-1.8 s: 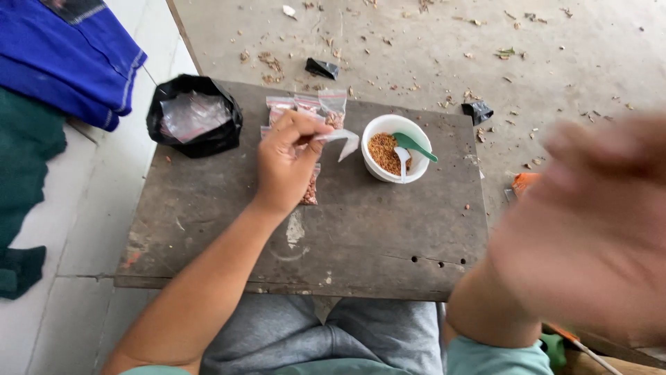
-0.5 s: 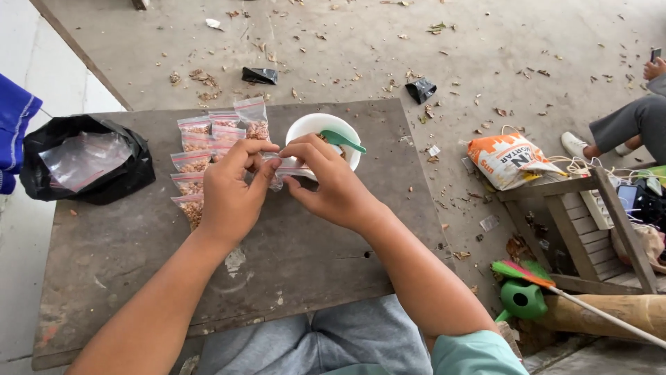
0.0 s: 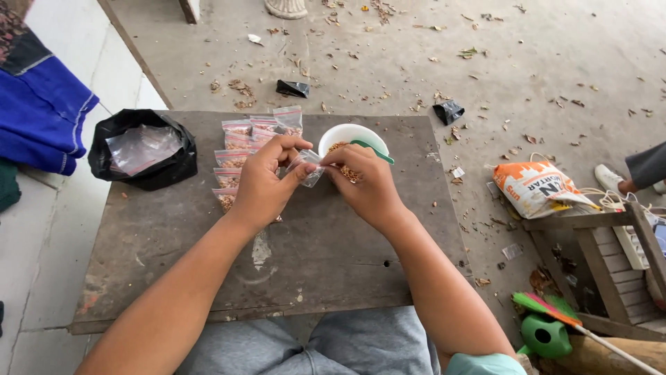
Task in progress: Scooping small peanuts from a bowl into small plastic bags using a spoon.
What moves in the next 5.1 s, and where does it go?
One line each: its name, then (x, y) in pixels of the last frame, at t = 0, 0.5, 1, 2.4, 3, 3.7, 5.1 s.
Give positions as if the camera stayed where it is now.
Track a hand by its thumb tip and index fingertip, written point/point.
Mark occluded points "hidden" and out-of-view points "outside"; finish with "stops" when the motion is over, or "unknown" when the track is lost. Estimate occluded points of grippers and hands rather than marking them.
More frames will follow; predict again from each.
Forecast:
small clear zip bag: (309, 169) (310, 165) (310, 189) (301, 196) (308, 201) (308, 211) (297, 171)
left hand: (311, 161)/(307, 148) (324, 179)/(316, 145) (320, 166)/(324, 166) (319, 180)/(305, 184) (324, 181)/(319, 165) (317, 182)/(310, 191) (323, 187)/(314, 153)
right hand: (326, 169)/(321, 164) (335, 150)/(337, 149) (322, 169)/(324, 155) (309, 193)/(304, 190) (321, 183)/(316, 182) (320, 192)/(324, 194) (319, 180)/(313, 181)

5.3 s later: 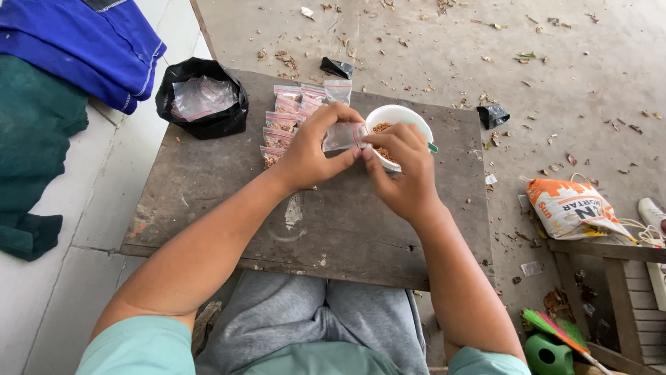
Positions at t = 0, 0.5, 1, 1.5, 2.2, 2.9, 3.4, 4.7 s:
small clear zip bag: (344, 135) (325, 103) (346, 138) (347, 145) (355, 155) (360, 166) (362, 168) (359, 161)
white plastic spoon: hidden (402, 149) (402, 149) (399, 143) (400, 126) (402, 130) (424, 119) (412, 121)
left hand: (365, 153)/(361, 123) (330, 111)/(332, 92) (341, 133)/(359, 127) (344, 127)/(369, 128) (353, 134)/(378, 148) (363, 145)/(383, 156) (364, 147)/(385, 165) (355, 137)/(381, 159)
right hand: (365, 147)/(360, 142) (432, 114)/(438, 115) (413, 161)/(401, 161) (409, 160)/(401, 166) (402, 126)/(401, 126) (415, 122)/(407, 122) (451, 110)/(436, 112) (442, 108)/(429, 107)

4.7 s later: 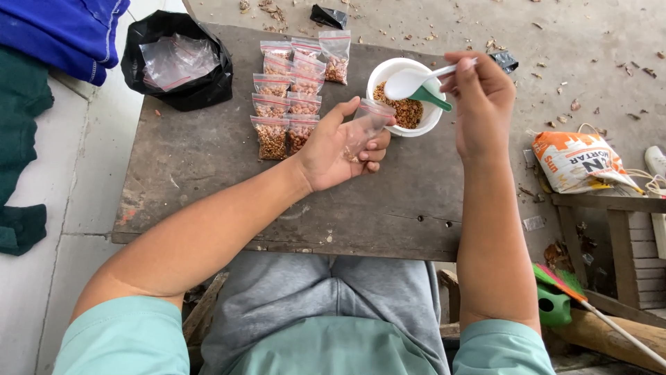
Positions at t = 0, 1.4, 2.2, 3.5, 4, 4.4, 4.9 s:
white plastic spoon: (425, 77) (411, 88) (399, 97) (421, 81) (393, 103) (398, 96) (404, 89)
right hand: (461, 59)/(445, 60) (443, 67)/(428, 66) (426, 77)/(416, 72) (454, 63)/(439, 64) (412, 89)/(402, 81) (421, 82)/(412, 72) (415, 83)/(409, 80)

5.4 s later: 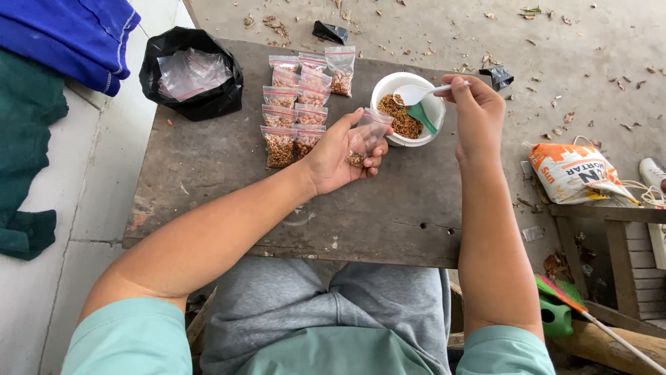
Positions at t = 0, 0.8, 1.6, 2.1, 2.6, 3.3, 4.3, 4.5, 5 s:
white plastic spoon: (427, 91) (394, 109) (422, 102) (426, 91) (398, 109) (429, 88) (415, 97) (407, 103) (399, 104)
right hand: (457, 81)/(442, 78) (421, 97)/(408, 90) (443, 87)/(429, 90) (457, 78)/(441, 79) (426, 95)/(413, 91) (452, 79)/(440, 76) (443, 82)/(431, 82) (434, 86)/(423, 89) (425, 93)/(415, 84)

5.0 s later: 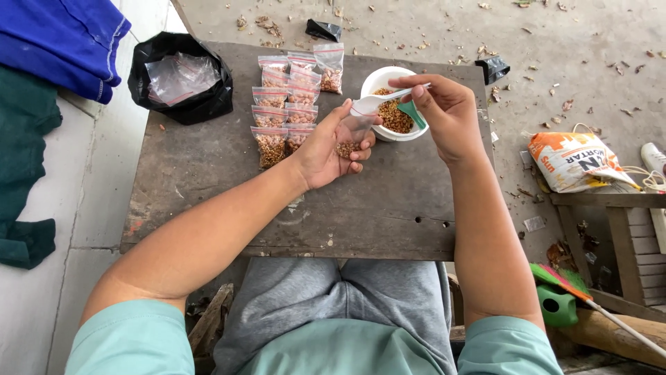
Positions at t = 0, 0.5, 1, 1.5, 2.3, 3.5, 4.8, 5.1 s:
white plastic spoon: (386, 98) (422, 77) (416, 87) (420, 76) (388, 98) (419, 87) (387, 99) (414, 82)
right hand: (410, 85)/(401, 77) (444, 68)/(431, 65) (439, 73)/(426, 74) (451, 66)/(436, 66) (414, 85)/(402, 82) (447, 73)/(431, 75) (415, 81)/(401, 82) (447, 65)/(432, 70)

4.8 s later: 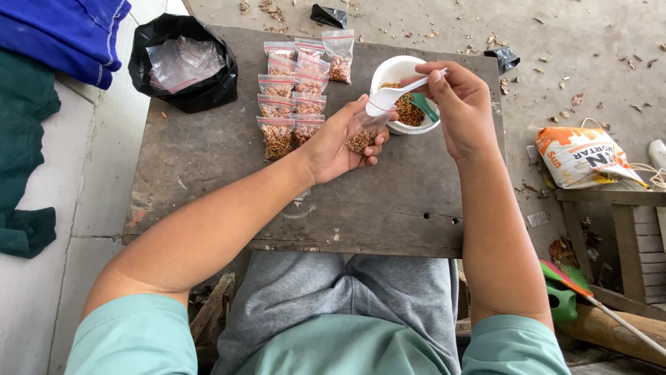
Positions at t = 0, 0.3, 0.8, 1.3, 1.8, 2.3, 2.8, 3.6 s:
white plastic spoon: (402, 91) (430, 72) (418, 88) (434, 72) (404, 90) (398, 92) (422, 72) (417, 90)
right hand: (432, 71)/(416, 72) (466, 55)/(449, 60) (439, 73)/(426, 78) (465, 59)/(450, 60) (433, 71)/(420, 73) (428, 73)/(414, 72) (455, 62)/(444, 60) (433, 73)/(425, 77)

